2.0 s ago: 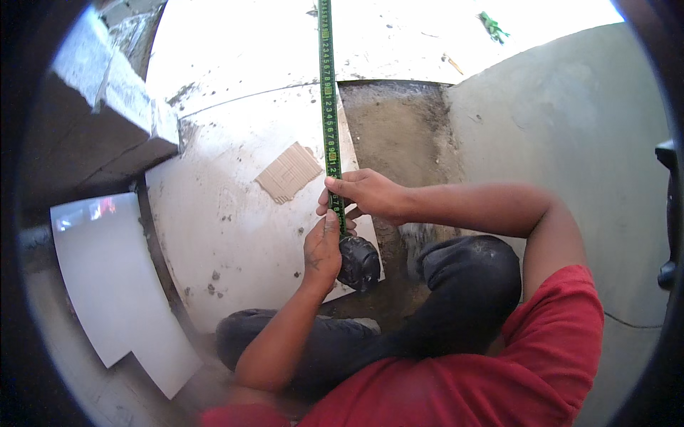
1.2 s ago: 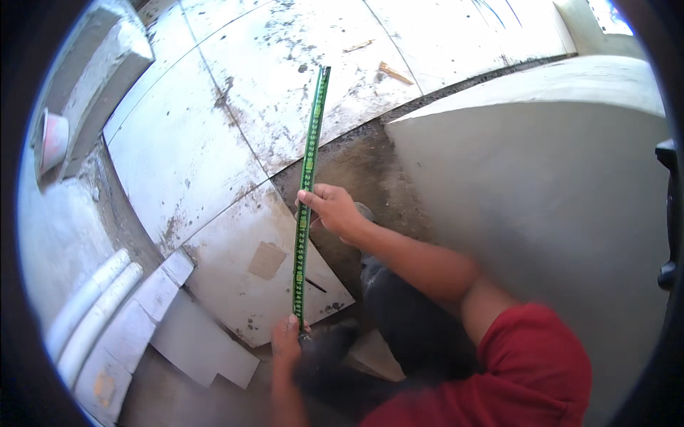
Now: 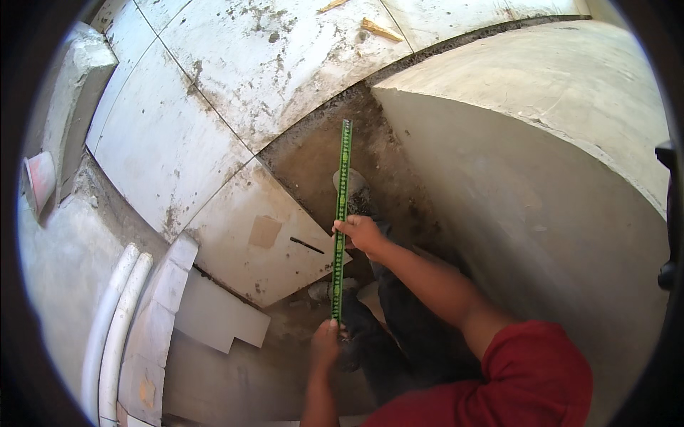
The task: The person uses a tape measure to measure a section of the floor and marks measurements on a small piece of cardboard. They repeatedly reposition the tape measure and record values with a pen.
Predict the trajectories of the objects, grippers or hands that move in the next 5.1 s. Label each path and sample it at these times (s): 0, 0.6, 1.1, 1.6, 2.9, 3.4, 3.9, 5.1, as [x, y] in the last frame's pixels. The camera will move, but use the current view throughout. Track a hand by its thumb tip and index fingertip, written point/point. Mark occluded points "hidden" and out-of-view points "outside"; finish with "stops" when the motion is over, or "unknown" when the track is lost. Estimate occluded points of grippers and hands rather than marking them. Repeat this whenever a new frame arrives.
green tape measure with black case: [340, 235] [302, 261] [177, 106] [190, 28] outside [325, 19] [331, 22] outside
small brown cardboard piece: [265, 232] [265, 232] [265, 232] [265, 232] [265, 232] [270, 235] [286, 110] [299, 67]
left hand: [332, 322]/[342, 329] [258, 375]/[263, 384] [101, 250]/[107, 267] unknown
right hand: [334, 222]/[335, 232] [333, 171]/[328, 183] [373, 107]/[362, 122] [313, 167]/[293, 178] [251, 230]/[251, 242] [259, 230]/[257, 238] [252, 119]/[254, 120] [362, 33]/[387, 49]

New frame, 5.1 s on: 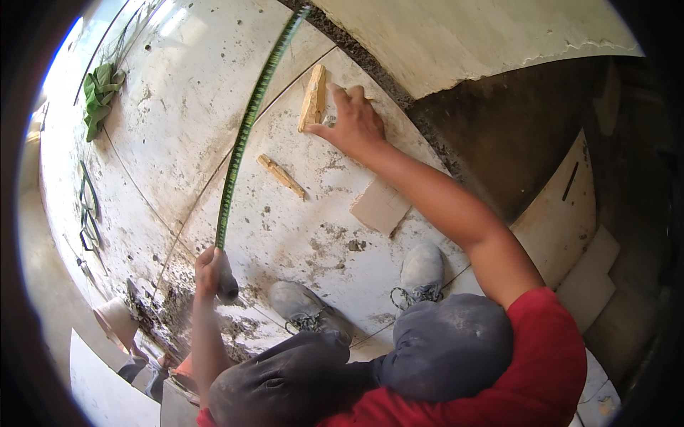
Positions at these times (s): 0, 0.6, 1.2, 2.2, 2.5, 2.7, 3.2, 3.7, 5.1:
green tape measure with black case: [242, 139] [273, 140] [272, 129] stops
thick wood scrap: [313, 98] [306, 259] stops
left hand: [217, 246]/[223, 262] [216, 223]/[215, 238] [206, 209]/[207, 223] [204, 204]/[205, 217] stops
right hand: [319, 129]/[335, 88] [327, 133]/[333, 136] [356, 61]/[354, 66] [349, 72]/[355, 64] [349, 74]/[357, 64] [349, 75]/[356, 65] [350, 73]/[360, 66] [351, 79]/[357, 62] [349, 73]/[355, 57]

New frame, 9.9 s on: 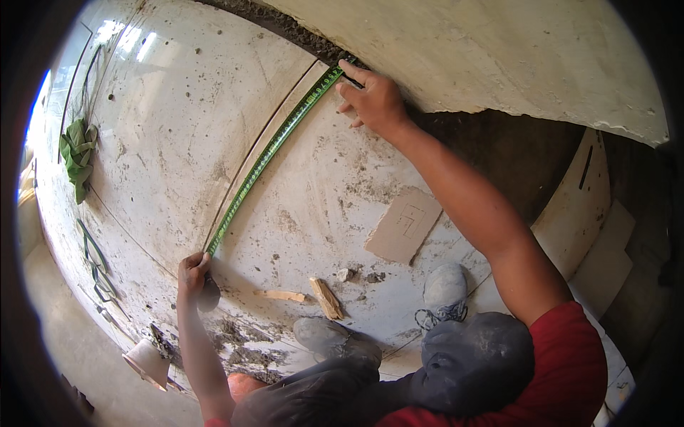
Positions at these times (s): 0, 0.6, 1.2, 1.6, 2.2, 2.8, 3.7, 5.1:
right hand: [338, 87]/[340, 66] [337, 87]/[341, 66] [338, 86]/[340, 67] [338, 87]/[340, 66] [336, 86]/[338, 64] [334, 85]/[335, 60] [329, 82]/[330, 56] [331, 81]/[332, 53]

